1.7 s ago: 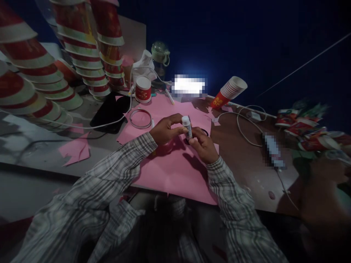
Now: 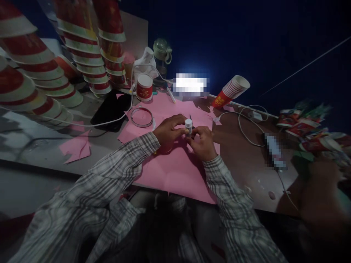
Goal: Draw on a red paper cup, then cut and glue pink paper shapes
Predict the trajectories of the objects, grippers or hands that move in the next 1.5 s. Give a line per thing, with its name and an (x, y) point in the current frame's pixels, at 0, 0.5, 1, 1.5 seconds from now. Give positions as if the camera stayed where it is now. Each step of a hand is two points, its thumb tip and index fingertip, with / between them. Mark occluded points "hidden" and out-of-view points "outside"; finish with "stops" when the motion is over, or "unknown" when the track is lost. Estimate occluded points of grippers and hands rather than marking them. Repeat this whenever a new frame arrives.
left hand: (188, 130)/(190, 130) (189, 130)/(190, 130) (188, 130)/(190, 129) (181, 129)/(185, 123)
right hand: (185, 135)/(188, 136) (185, 134)/(190, 136) (184, 134)/(189, 135) (191, 130)/(193, 130)

